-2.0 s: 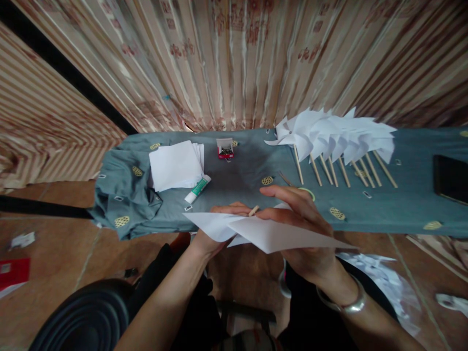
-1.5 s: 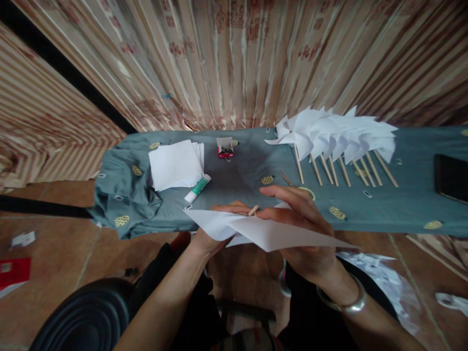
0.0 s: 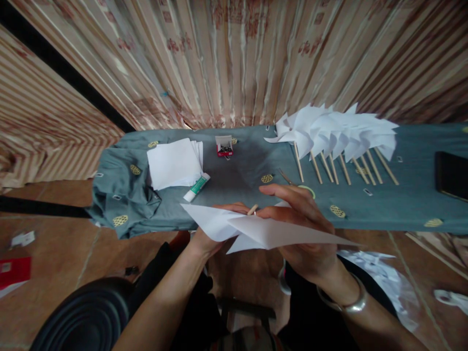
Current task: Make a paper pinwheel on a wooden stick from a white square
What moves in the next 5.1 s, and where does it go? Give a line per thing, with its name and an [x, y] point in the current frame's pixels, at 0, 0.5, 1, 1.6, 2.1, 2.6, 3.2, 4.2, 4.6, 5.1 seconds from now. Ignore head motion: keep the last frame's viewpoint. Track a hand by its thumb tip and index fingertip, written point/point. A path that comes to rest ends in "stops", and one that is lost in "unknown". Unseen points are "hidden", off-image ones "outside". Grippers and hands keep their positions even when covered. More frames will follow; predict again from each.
white paper pinwheel on a wooden stick: [247, 228] [246, 226] [247, 204] [246, 206] [244, 205] [244, 204] [244, 205] [242, 211] [241, 211] [237, 219]
left hand: [248, 217]/[249, 217] [249, 219]/[248, 219] [250, 214]/[251, 210] [250, 216]/[252, 214] [248, 224]/[250, 220] [249, 226]/[249, 218] [251, 228]/[251, 222] [247, 227]/[248, 225] [248, 229]/[248, 225] [246, 247]/[246, 236]
right hand: [268, 221]/[257, 218] [265, 220]/[256, 216] [252, 203]/[257, 204] [249, 204]/[250, 202] [246, 205]/[249, 202] [246, 204]/[247, 202] [243, 205]/[248, 204] [242, 210]/[244, 210] [241, 212]/[245, 211] [237, 219]/[248, 213]

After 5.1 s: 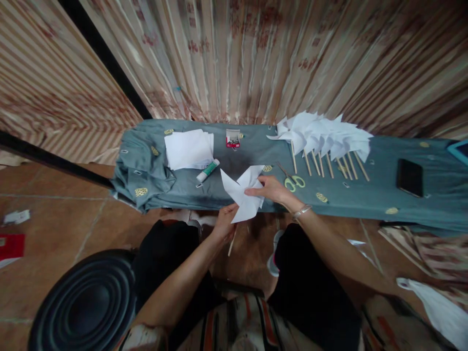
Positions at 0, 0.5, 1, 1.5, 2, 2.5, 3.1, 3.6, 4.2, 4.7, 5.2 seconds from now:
left hand: [252, 208]/[250, 205] [247, 202]/[246, 203] [247, 201]/[245, 204] [243, 198]/[247, 203] [249, 208]/[247, 213] [247, 206]/[245, 217] [249, 207]/[246, 219] [249, 208]/[249, 215] [250, 205]/[250, 212] [249, 205]/[251, 211] [248, 205]/[245, 219]
right hand: [243, 193]/[251, 192] [241, 193]/[257, 187] [241, 194]/[254, 187] [241, 193]/[254, 186] [241, 193]/[255, 186] [241, 193]/[255, 185] [241, 193]/[256, 186] [241, 192]/[256, 186] [241, 191]/[257, 188] [240, 191]/[255, 188] [240, 178]/[258, 186]

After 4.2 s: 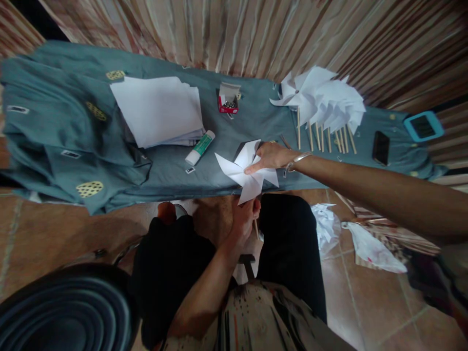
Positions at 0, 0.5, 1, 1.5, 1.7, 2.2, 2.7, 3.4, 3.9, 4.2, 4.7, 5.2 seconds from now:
white paper pinwheel on a wooden stick: [247, 173] [247, 173] [253, 169] [263, 129] [276, 88] [271, 93] [277, 90] [286, 96] [287, 100] [288, 98] [285, 98] [289, 99]
left hand: [261, 191]/[259, 198] [260, 191]/[260, 197] [262, 192]/[258, 208] [272, 161]/[270, 174] [284, 135]/[274, 138] [273, 133]/[269, 136] [270, 141]/[266, 137] [278, 148]/[270, 144] [281, 150]/[272, 146] [278, 150]/[272, 146] [279, 151]/[271, 146] [283, 152]/[272, 151]
right hand: [244, 173]/[258, 168] [244, 173]/[258, 168] [245, 157]/[266, 166] [307, 136]/[290, 146] [290, 151]/[276, 164] [255, 166]/[253, 173] [257, 161]/[254, 166] [312, 124]/[309, 116] [304, 125]/[301, 118] [307, 126]/[300, 121] [302, 131]/[294, 127] [291, 137]/[284, 133]

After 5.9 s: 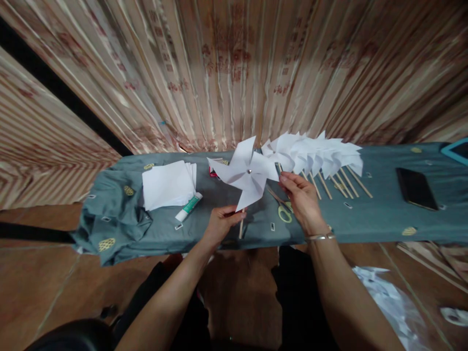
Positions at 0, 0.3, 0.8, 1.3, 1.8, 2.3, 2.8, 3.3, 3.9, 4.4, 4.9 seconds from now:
white paper pinwheel on a wooden stick: [249, 173] [245, 171] [239, 168] [240, 169] [239, 167] [250, 173] [251, 175] [246, 173] [243, 170] [243, 170] [250, 176]
left hand: [248, 215]/[246, 211] [246, 213]/[244, 208] [242, 209]/[240, 204] [243, 209]/[241, 204] [243, 209]/[239, 205] [249, 217]/[247, 212] [250, 219]/[248, 214] [247, 215]/[245, 209] [245, 213]/[242, 206] [245, 213]/[243, 208] [248, 218]/[247, 213]
right hand: [280, 177]/[281, 174] [273, 180]/[277, 176] [261, 191]/[263, 186] [247, 202]/[249, 198] [249, 199]/[247, 204] [283, 177]/[285, 174] [277, 180]/[280, 176] [268, 187]/[272, 183] [249, 198]/[255, 197] [241, 208]/[241, 206] [286, 182]/[288, 178]

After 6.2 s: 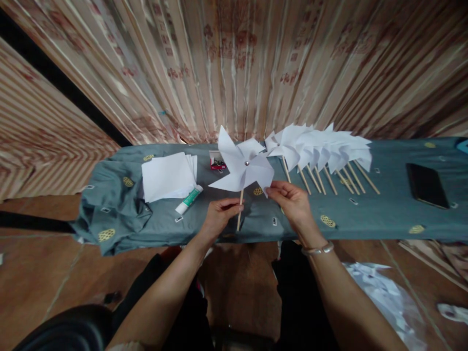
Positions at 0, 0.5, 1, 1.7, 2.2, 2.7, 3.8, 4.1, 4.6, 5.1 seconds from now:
white paper pinwheel on a wooden stick: [246, 165] [245, 165] [246, 164] [258, 172] [251, 167] [248, 165] [237, 159] [233, 153] [286, 126] [278, 141]
left hand: [246, 207]/[244, 201] [246, 207]/[244, 201] [246, 207]/[245, 201] [253, 216]/[252, 210] [249, 211]/[246, 204] [249, 208]/[246, 202] [245, 202]/[243, 198] [244, 196]/[242, 192] [242, 198]/[239, 193] [241, 201]/[241, 197]
right hand: [264, 190]/[267, 186] [250, 199]/[254, 195] [247, 202]/[248, 205] [282, 175]/[284, 170] [275, 182]/[279, 177] [261, 190]/[263, 186] [243, 209]/[243, 209] [235, 217]/[233, 218] [277, 181]/[279, 190] [284, 183]/[286, 186]

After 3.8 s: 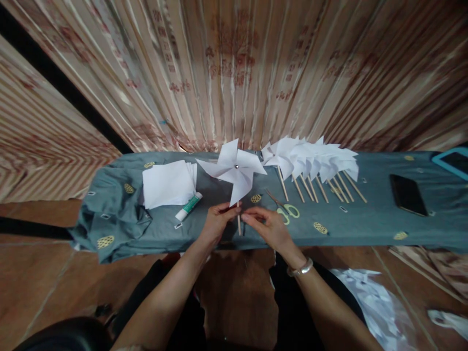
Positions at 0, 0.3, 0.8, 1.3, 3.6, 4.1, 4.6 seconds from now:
white paper pinwheel on a wooden stick: [237, 169] [233, 163] [281, 140] [274, 152] [271, 156] stops
black smartphone: [408, 195] [408, 195] [408, 195] [408, 195] hidden hidden [393, 223]
left hand: [244, 209]/[242, 205] [243, 204]/[241, 200] [241, 205]/[238, 200] [240, 209]/[239, 204] [252, 229]/[253, 219] stops
right hand: [242, 216]/[241, 216] [234, 223]/[232, 225] [273, 190]/[275, 198] [280, 191]/[282, 194] unknown

